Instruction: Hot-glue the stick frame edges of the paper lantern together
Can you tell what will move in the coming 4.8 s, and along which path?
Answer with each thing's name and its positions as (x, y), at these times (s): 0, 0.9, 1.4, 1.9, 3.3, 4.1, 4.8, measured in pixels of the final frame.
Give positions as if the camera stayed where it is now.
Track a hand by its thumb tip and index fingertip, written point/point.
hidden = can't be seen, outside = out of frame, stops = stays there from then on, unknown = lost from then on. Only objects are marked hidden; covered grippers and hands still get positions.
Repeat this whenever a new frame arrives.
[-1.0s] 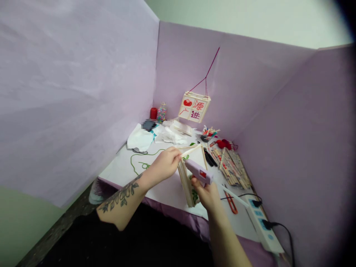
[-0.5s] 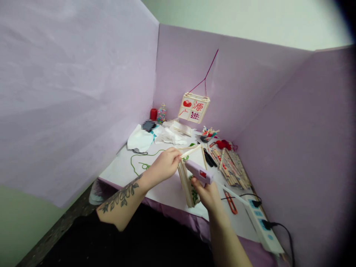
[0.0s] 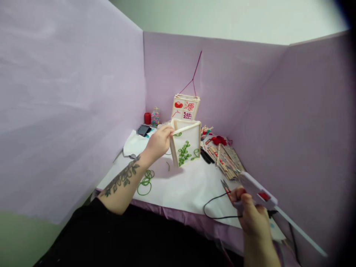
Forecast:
triangular stick-frame paper lantern with green leaves: (186, 143) (199, 127) (189, 145) (185, 142) (192, 151) stops
lilac hot glue gun: (258, 192) (273, 196) (263, 194) (211, 158) (201, 154) (206, 154) (204, 154)
left hand: (171, 134)/(176, 134) (192, 117)/(195, 118) (179, 137)/(184, 137) (172, 149)/(170, 138) (181, 154)/(181, 156) stops
right hand: (243, 191)/(240, 191) (260, 199)/(250, 204) (254, 200)/(243, 205) (202, 159)/(198, 167) (194, 156)/(194, 157) stops

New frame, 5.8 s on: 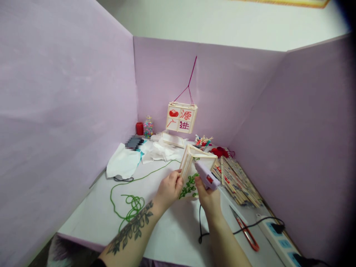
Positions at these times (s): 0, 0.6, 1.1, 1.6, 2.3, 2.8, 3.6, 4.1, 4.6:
triangular stick-frame paper lantern with green leaves: (193, 171) (189, 164) (188, 167) stops
lilac hot glue gun: (206, 176) (216, 179) (225, 176) (223, 174) (225, 175) (226, 176) (222, 176) stops
white paper sheet: (123, 162) (123, 162) (118, 162) (134, 169) (139, 173) stops
smartphone with lit screen: (135, 143) (135, 143) (135, 143) (135, 143) (136, 141) (137, 142) (146, 148) stops
black smartphone with dark screen: hidden hidden hidden hidden hidden hidden (136, 144) (137, 143) (139, 132)
left hand: (180, 179)/(182, 180) (175, 173)/(177, 172) (147, 158)/(148, 158) (142, 167)/(141, 165) (138, 149)/(128, 141) (139, 151)/(131, 139) (136, 150)/(130, 144) (138, 147)/(134, 145) (141, 141)/(134, 133)
right hand: (196, 177)/(199, 182) (203, 178)/(204, 178) (213, 174)/(210, 176) (212, 173)/(210, 175) (213, 173)/(211, 176) (212, 174)/(211, 176) (210, 173)/(209, 176) stops

